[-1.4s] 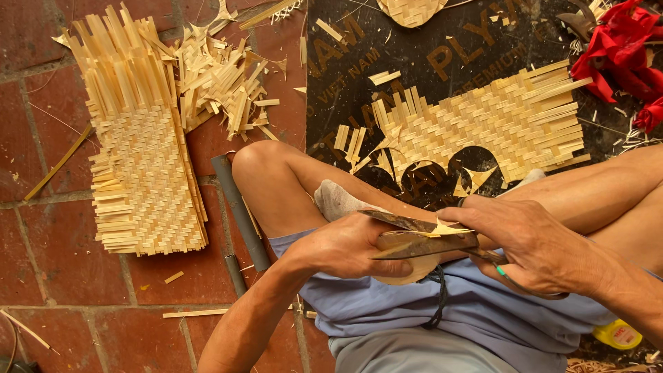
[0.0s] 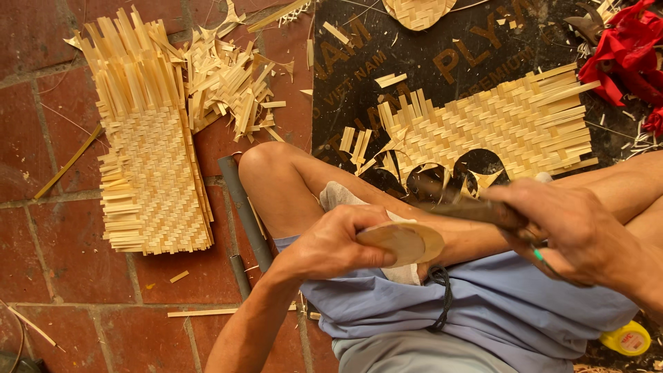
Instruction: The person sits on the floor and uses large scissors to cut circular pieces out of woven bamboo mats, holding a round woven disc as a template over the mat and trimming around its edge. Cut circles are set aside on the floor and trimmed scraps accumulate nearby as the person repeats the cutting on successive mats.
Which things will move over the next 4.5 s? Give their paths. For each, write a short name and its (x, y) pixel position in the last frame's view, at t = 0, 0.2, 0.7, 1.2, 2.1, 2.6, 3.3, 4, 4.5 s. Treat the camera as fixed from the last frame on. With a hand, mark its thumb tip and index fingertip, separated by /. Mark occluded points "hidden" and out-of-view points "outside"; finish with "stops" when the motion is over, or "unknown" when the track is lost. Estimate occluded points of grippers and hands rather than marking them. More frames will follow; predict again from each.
large black scissors: (502, 218) (503, 198) (492, 173) (528, 142) (597, 133) (597, 138) outside (385, 190) (378, 196)
dark-rimmed woven template disc: (392, 245) (394, 225) (425, 196) (461, 167) (529, 123) (539, 117) (571, 199) (354, 238) (356, 231)
pale woven bamboo disc: (416, 243) (401, 223) (418, 187) (450, 150) outside outside outside hidden hidden
woven bamboo mat with round cutouts: (489, 126) (489, 126) (489, 126) (489, 126) (456, 143) (455, 149) (445, 174) (434, 229) (444, 229)
left hand: (394, 259)/(397, 240) (404, 242)/(410, 220) (405, 182)/(402, 179) (435, 128)/(446, 144) (412, 141)/(411, 122) (391, 149)/(388, 145) (362, 145)/(357, 137) (320, 242)/(343, 237) (330, 236)/(348, 234)
right hand: (513, 235)/(486, 194) (474, 226)/(469, 180) (455, 196)/(465, 169) (489, 164)/(503, 139) (551, 137)/(564, 122) (564, 133)/(576, 121) (633, 199)/outside (373, 227)/(370, 199) (370, 221)/(372, 189)

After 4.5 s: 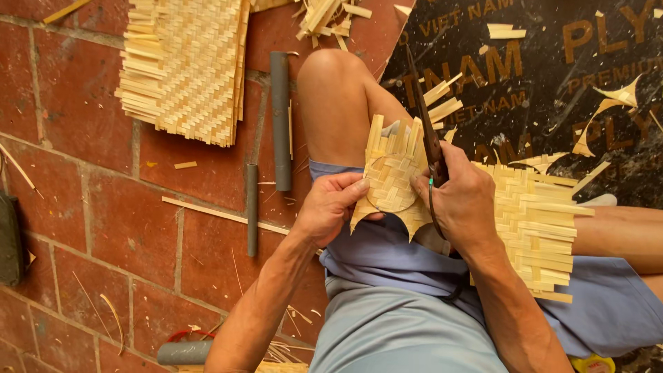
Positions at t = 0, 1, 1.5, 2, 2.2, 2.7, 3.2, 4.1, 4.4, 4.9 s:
large black scissors: (435, 155) (432, 155) (432, 152) (430, 153) (428, 154) (520, 196) (486, 208) (473, 212) (469, 211) (473, 206)
dark-rimmed woven template disc: (394, 183) (393, 186) (392, 186) (390, 186) (391, 186) (385, 178) (451, 134) (451, 168) (449, 168) (436, 163)
woven bamboo mat with round cutouts: (482, 212) (482, 217) (482, 217) (480, 216) (479, 216) (472, 178) outside (635, 72) (632, 73) (603, 89)
left hand: (364, 179)/(382, 184) (355, 161)/(382, 178) (396, 172)/(408, 175) (396, 175)/(406, 177) (397, 177)/(407, 172) (391, 178)/(398, 170) (447, 128)/(443, 99) (451, 163)/(447, 138) (448, 162)/(439, 131) (436, 158)/(433, 133)
right hand: (414, 178)/(433, 145) (411, 181)/(429, 148) (412, 180)/(432, 146) (412, 179)/(430, 146) (411, 177)/(428, 145) (476, 211)/(503, 172) (469, 251)/(474, 193) (457, 251)/(453, 186) (449, 246)/(442, 192) (469, 253)/(441, 198)

